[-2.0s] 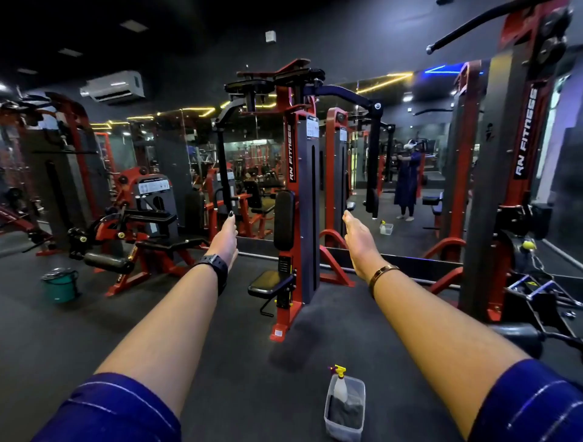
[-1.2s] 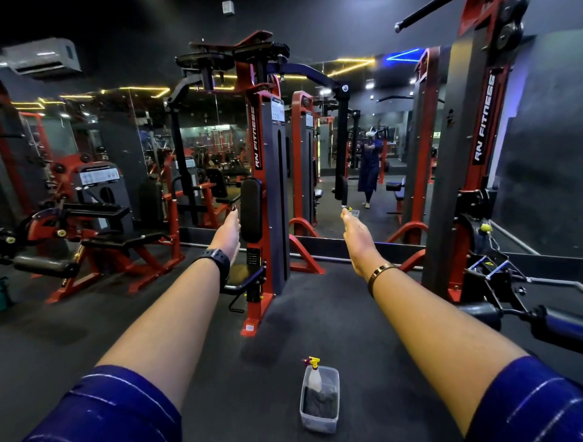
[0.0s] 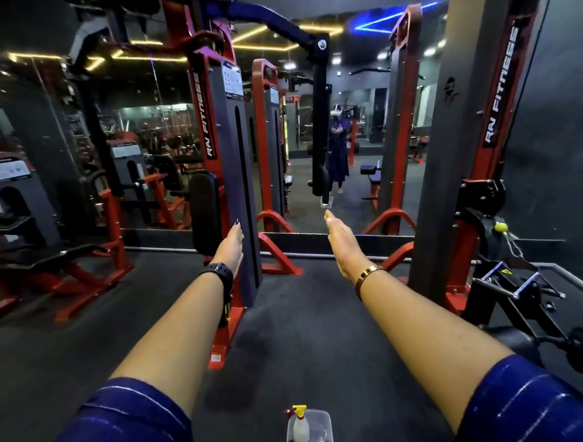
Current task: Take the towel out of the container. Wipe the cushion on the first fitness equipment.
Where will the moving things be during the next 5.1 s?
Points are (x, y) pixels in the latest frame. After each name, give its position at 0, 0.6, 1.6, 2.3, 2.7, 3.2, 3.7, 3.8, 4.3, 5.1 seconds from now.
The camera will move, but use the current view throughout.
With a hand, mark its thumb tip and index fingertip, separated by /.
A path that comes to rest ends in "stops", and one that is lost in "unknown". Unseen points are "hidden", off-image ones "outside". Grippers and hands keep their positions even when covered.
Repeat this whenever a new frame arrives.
dark grey towel with green underside: outside outside outside outside outside outside outside outside (305, 440) (300, 314)
left hand: (239, 222)/(241, 229) (259, 248)/(259, 255) (278, 329)/(277, 337) (290, 401)/(297, 402) (298, 440)/outside outside outside outside (293, 431)/(291, 431) (286, 305)/(286, 303)
right hand: (330, 219)/(327, 211) (314, 254)/(314, 249) (310, 331)/(311, 330) (313, 402)/(313, 403) (318, 440)/(322, 440) outside outside outside (317, 430)/(324, 434) (314, 301)/(315, 297)

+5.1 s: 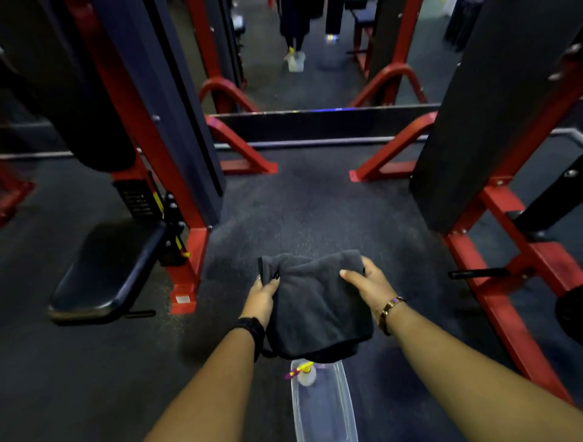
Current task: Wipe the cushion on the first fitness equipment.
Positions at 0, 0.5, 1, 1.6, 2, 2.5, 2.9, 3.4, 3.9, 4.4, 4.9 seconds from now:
dark grey towel with green underside: (315, 304) (298, 159) hidden hidden hidden hidden hidden hidden hidden outside outside
left hand: (279, 276)/(276, 266) (238, 118)/(231, 110) unknown
right hand: (339, 269)/(341, 260) (333, 135)/(360, 76) unknown

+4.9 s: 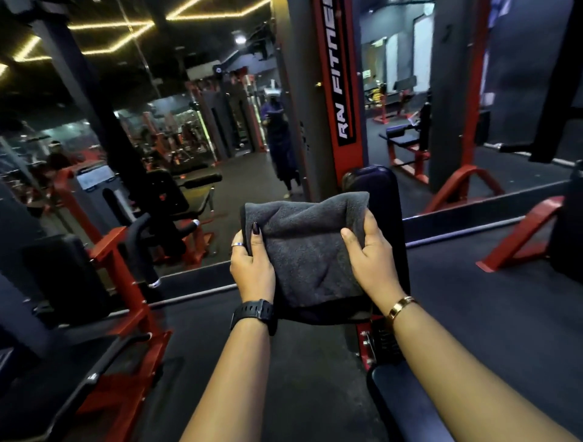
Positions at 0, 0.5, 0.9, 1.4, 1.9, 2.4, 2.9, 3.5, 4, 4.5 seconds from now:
dark grey towel with green underside: (309, 258) (335, 214) (364, 198) (366, 190) (371, 197) (368, 210) (365, 210) (371, 236) (368, 241) (376, 206)
left hand: (253, 226)/(257, 229) (302, 184)/(304, 185) (342, 162)/(342, 160) (359, 157)/(361, 155) (363, 161)/(373, 161) (365, 168)/(375, 162) (364, 169)/(374, 168) (360, 172)/(375, 164) stops
right hand: (345, 229)/(360, 203) (365, 195)/(382, 180) (390, 190)/(413, 183) (377, 182)/(407, 169) (371, 184)/(396, 175) (352, 199)/(374, 182) (355, 198)/(378, 181) (373, 213)/(402, 217) (363, 223)/(387, 218) (373, 184)/(395, 176)

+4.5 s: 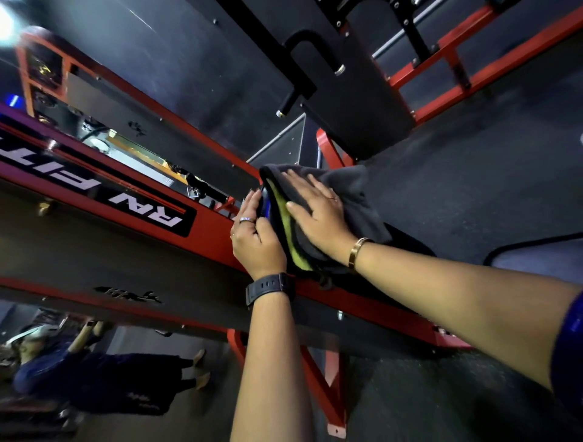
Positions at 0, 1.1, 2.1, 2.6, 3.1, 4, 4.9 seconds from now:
dark grey towel with green underside: (323, 219) (361, 239) (356, 244) (417, 258) (365, 247) (379, 235) (360, 240)
left hand: (259, 218)/(260, 191) (287, 196)/(288, 169) (295, 215)/(291, 195) (295, 211)/(291, 193) (304, 217)/(292, 193) (323, 227)/(317, 211) (302, 220)/(294, 203)
right hand: (289, 206)/(290, 173) (328, 229)/(341, 195) (315, 227)/(334, 194) (391, 242)/(407, 223) (326, 241)/(341, 202) (355, 221)/(366, 198) (325, 231)/(330, 194)

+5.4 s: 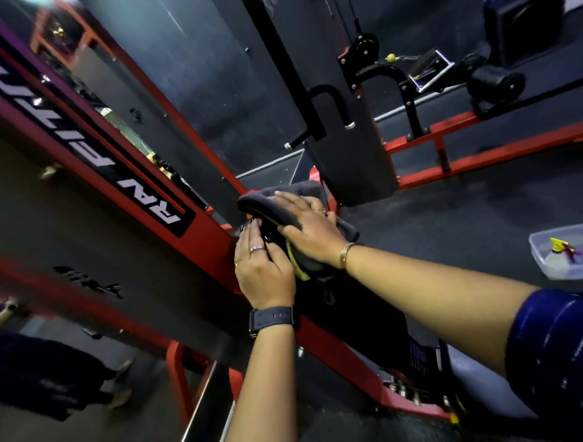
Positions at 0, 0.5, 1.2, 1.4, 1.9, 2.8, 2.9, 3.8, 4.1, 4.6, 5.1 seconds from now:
dark grey towel with green underside: (296, 226) (295, 226) (330, 247) (361, 275) (360, 278) (357, 274) (359, 276) (392, 308) (400, 329) (348, 294) (335, 254)
left hand: (267, 243)/(255, 224) (265, 244)/(255, 228) (286, 209)/(294, 201) (295, 212)/(305, 207) (324, 233)/(330, 224) (329, 238)/(332, 229) (331, 241)/(333, 231) (346, 267)/(345, 241) (348, 268)/(345, 239) (315, 226)/(308, 209) (278, 216)/(279, 199)
right hand: (278, 222)/(270, 192) (269, 210)/(264, 194) (310, 224)/(311, 213) (347, 254)/(353, 247) (343, 252)/(348, 241) (334, 245)/(339, 236) (336, 252)/(344, 239) (377, 277)/(388, 281) (389, 302)/(408, 304) (313, 270)/(342, 248) (317, 235)/(330, 219)

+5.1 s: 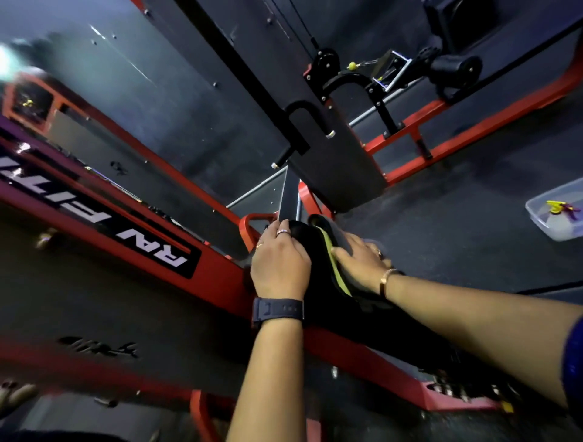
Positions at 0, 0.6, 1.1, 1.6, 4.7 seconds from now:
dark grey towel with green underside: (352, 262) (295, 238) (296, 238) (291, 238) hidden
left hand: (288, 235)/(284, 218) (289, 267)/(278, 247) (288, 279)/(267, 263) (309, 295)/(280, 295) unknown
right hand: (329, 246)/(337, 227) (277, 230)/(264, 210) (282, 234)/(263, 217) (276, 236)/(249, 232) unknown

